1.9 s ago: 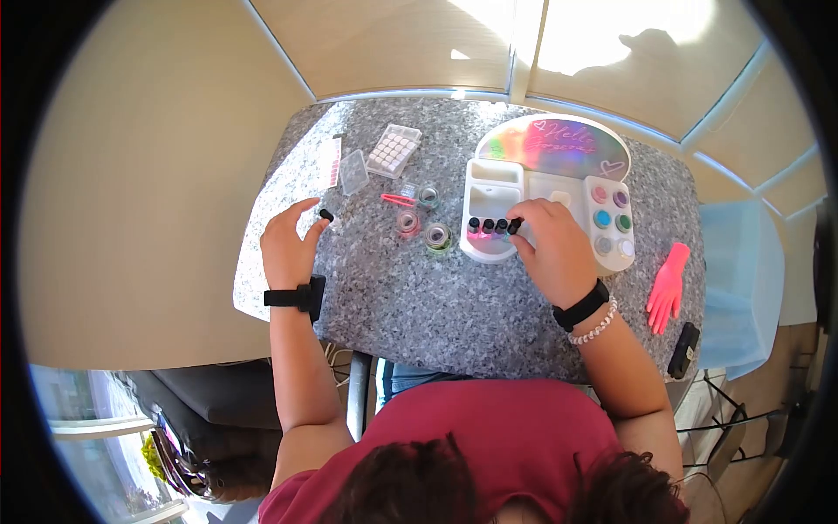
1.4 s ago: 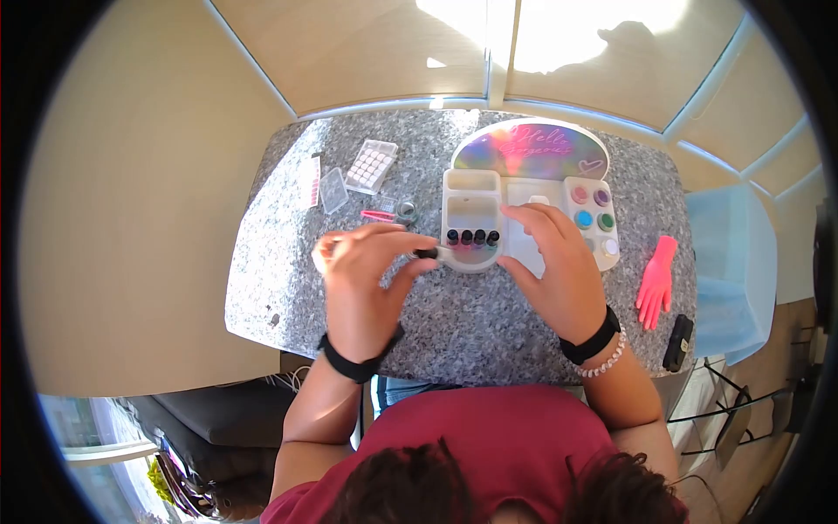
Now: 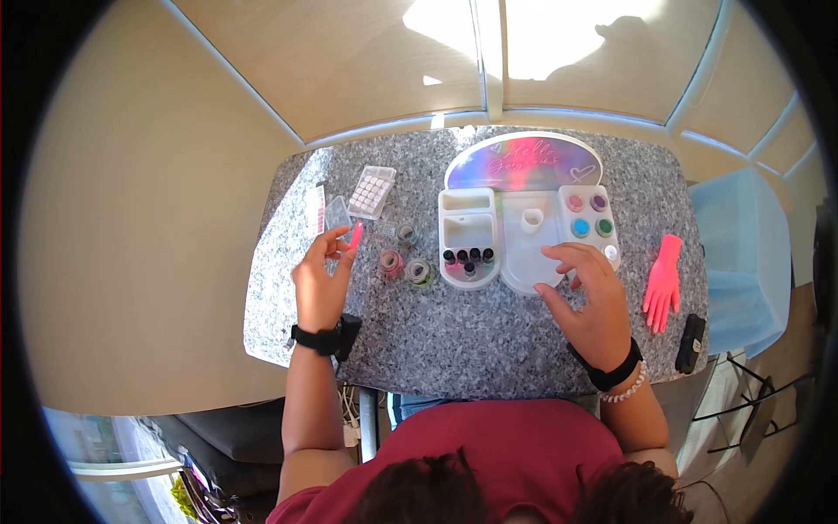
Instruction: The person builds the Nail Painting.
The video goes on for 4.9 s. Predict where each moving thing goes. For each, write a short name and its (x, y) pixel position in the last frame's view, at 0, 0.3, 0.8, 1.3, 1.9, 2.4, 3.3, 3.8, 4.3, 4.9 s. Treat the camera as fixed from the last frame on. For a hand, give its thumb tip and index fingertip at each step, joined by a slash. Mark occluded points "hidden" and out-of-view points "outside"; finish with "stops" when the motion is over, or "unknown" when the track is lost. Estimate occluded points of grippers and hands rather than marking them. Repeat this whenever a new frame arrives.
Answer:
pink nail tools: (356, 238) (437, 283) (464, 302) (490, 269) stops
left hand: (352, 254)/(345, 232) (442, 296)/(448, 283) (470, 314)/(468, 295) (377, 268)/(365, 248) (400, 272)/(392, 251) (394, 278)/(385, 262) (373, 253)/(368, 254) (387, 270)/(378, 259) (393, 269)/(385, 265) (392, 271)/(384, 264)
right hand: (544, 286)/(549, 247) (488, 303)/(486, 282) (479, 310)/(475, 296) (512, 270)/(509, 262) (514, 277)/(515, 259) (527, 279)/(530, 262) (570, 269)/(574, 252) (573, 274)/(573, 262) (565, 277)/(563, 268) (544, 291)/(541, 281)

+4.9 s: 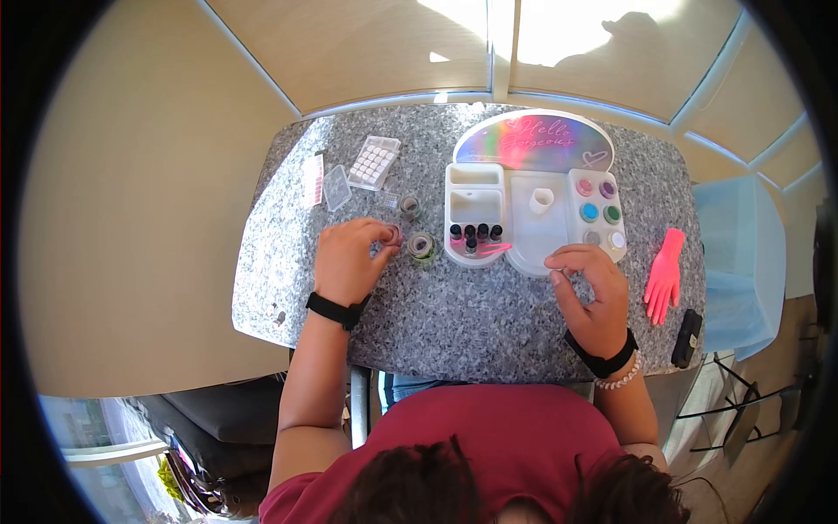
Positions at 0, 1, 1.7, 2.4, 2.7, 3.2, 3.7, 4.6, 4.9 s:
pink patterned foil roll: (392, 237) (495, 289) (472, 297) (464, 287) (465, 287) (463, 286) (447, 284) (471, 297) (479, 307)
left hand: (394, 245)/(386, 237) (479, 303)/(485, 291) (480, 315)/(483, 294) (467, 304)/(463, 273) (468, 305)/(465, 276) (465, 304)/(460, 273) (451, 298)/(449, 266) (477, 308)/(474, 276) (484, 327)/(486, 285)
right hand: (557, 273)/(555, 262) (491, 302)/(489, 269) (488, 308)/(486, 267) (485, 306)/(487, 273) (485, 308)/(488, 272) (489, 301)/(491, 271) (515, 287)/(525, 239) (503, 302)/(488, 257) (478, 301)/(467, 268)

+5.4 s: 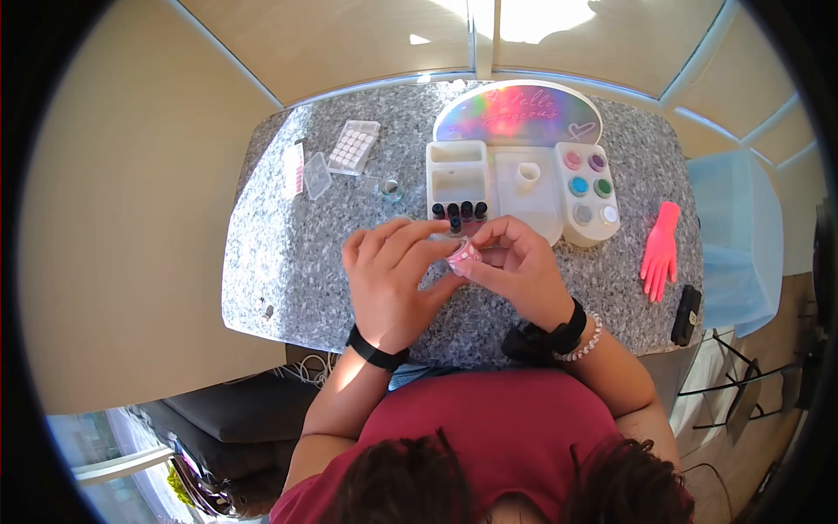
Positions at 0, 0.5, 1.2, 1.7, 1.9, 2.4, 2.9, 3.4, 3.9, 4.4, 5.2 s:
pink patterned foil roll: (463, 258) (496, 253) (486, 263) (486, 278) (484, 279) (478, 271) (482, 265) hidden hidden hidden hidden
teal patterned foil roll: (392, 189) (394, 187) (425, 245) (455, 272) (457, 273) (446, 273) (463, 271) (458, 291) (465, 276) (460, 279) (454, 185)
left hand: (452, 268)/(447, 240) (380, 184)/(379, 182) (412, 244)/(412, 235) (442, 281)/(445, 267) (442, 285)/(447, 267) (447, 286)/(447, 257) (435, 272)/(429, 232) (462, 310)/(463, 254) (464, 282)/(464, 261) (470, 298)/(460, 264) (399, 251)/(394, 232)
right hand: (468, 264)/(471, 235) (499, 262)/(501, 234) (496, 278)/(496, 241) (495, 291)/(491, 255) (493, 291)/(489, 255) (484, 287)/(478, 255) (485, 281)/(491, 243) (490, 277)/(479, 251) (484, 283)/(495, 265) (481, 276)/(488, 242) (460, 189)/(452, 169)

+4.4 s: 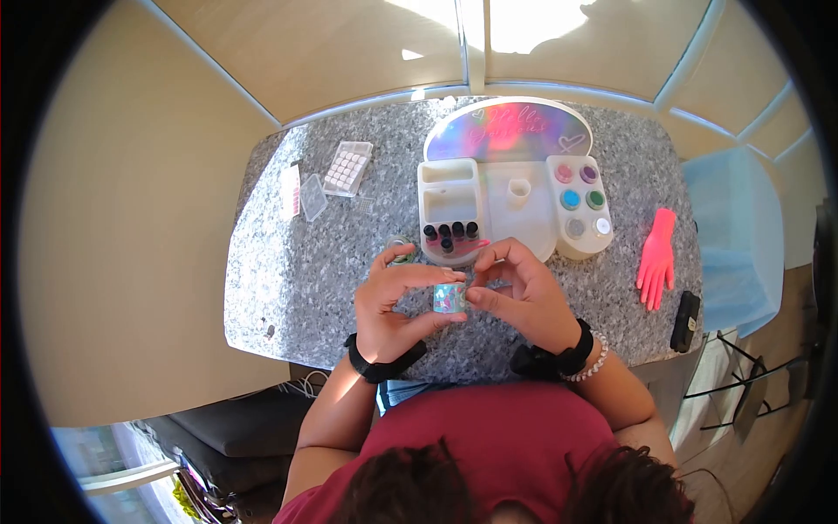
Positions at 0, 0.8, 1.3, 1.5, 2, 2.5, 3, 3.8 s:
teal patterned foil roll: (450, 297) (446, 204) (437, 212) stops
green patterned foil roll: (401, 253) (393, 254) (385, 227) (404, 226) (462, 196) (463, 208) stops
clear box of fake nails: (347, 168) (347, 168) (347, 168) (347, 168) (347, 168) (347, 168) (358, 163) (385, 195)
left hand: (461, 316)/(450, 283) (393, 270)/(388, 252) (391, 243)/(384, 234) (406, 235)/(409, 229) (374, 234)/(375, 217) (299, 222)/(288, 215) (363, 180)/(347, 145) (370, 157)/(341, 125)
right hand: (471, 294)/(477, 260) (451, 208)/(442, 188) (436, 202)/(433, 190) (420, 254)/(401, 204) (473, 200)/(468, 173) (479, 210)/(464, 186) (550, 274)/(546, 248) (592, 284)/(592, 267)

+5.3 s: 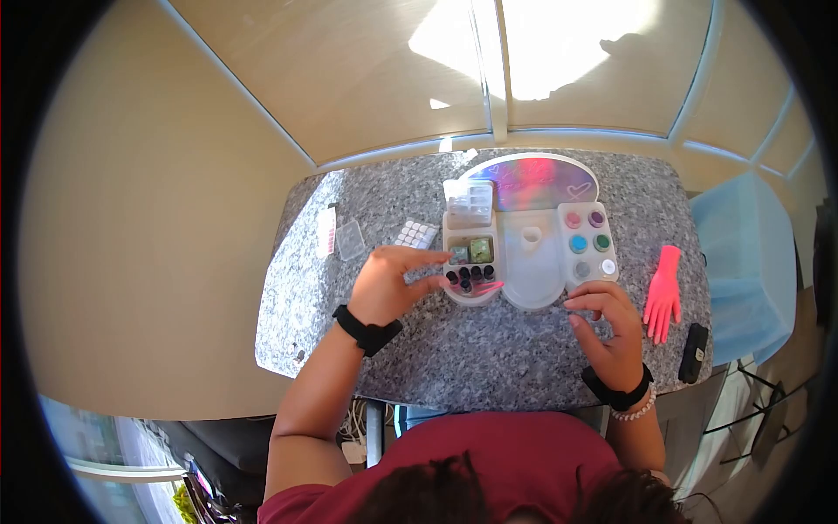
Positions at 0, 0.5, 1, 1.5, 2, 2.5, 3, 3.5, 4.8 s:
clear box of fake nails: (416, 237) (405, 246) (463, 203) (468, 209) (467, 210) (466, 208) (465, 209) (468, 216) (468, 216)
clear plastic lid: (350, 240) (350, 240) (350, 240) (350, 240) (350, 240) (350, 240) (350, 240) (350, 240) (468, 203)
left hand: (443, 280)/(450, 261) (407, 255)/(416, 221) (450, 199)/(451, 185) (457, 212)/(465, 183) (451, 210)/(440, 199) (438, 197)/(438, 195) (460, 206)/(447, 177) (447, 213)/(412, 179) (461, 213)/(472, 200)
right hand: (575, 318)/(573, 302) (583, 323)/(579, 309) (571, 317)/(569, 302) (570, 322)/(567, 308) (570, 323)/(568, 309) (573, 323)/(571, 309) (569, 325)/(567, 312) (569, 323)/(566, 308) (576, 336)/(573, 323)

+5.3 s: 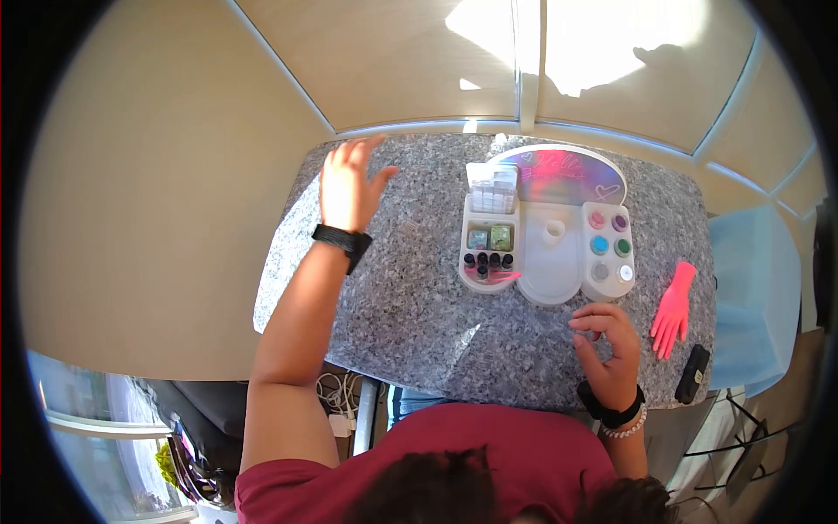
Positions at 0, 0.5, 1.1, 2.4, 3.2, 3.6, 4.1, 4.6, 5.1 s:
nail sticker sheet: (344, 191) (346, 184) (492, 194) (461, 218) hidden hidden (507, 205) stops
pink practice hand: (673, 309) (673, 309) (673, 309) (673, 309) (673, 309) (673, 309) (676, 310) (682, 258) (584, 207)
left hand: (393, 163)/(378, 134) (350, 202)/(343, 168) (480, 224)/(471, 194) (453, 233)/(464, 235) (401, 298)/(416, 291) (406, 299)/(419, 292) (413, 256)/(451, 254) (418, 264)/(457, 260) (419, 270)/(458, 266)
right hand: (578, 334)/(576, 321) (567, 329)/(565, 315) (500, 188)/(499, 172) (471, 219)/(467, 214) (476, 206)/(480, 206) (486, 210)/(483, 207) (680, 297)/(711, 284) (658, 273)/(692, 243) (586, 223)/(591, 193)

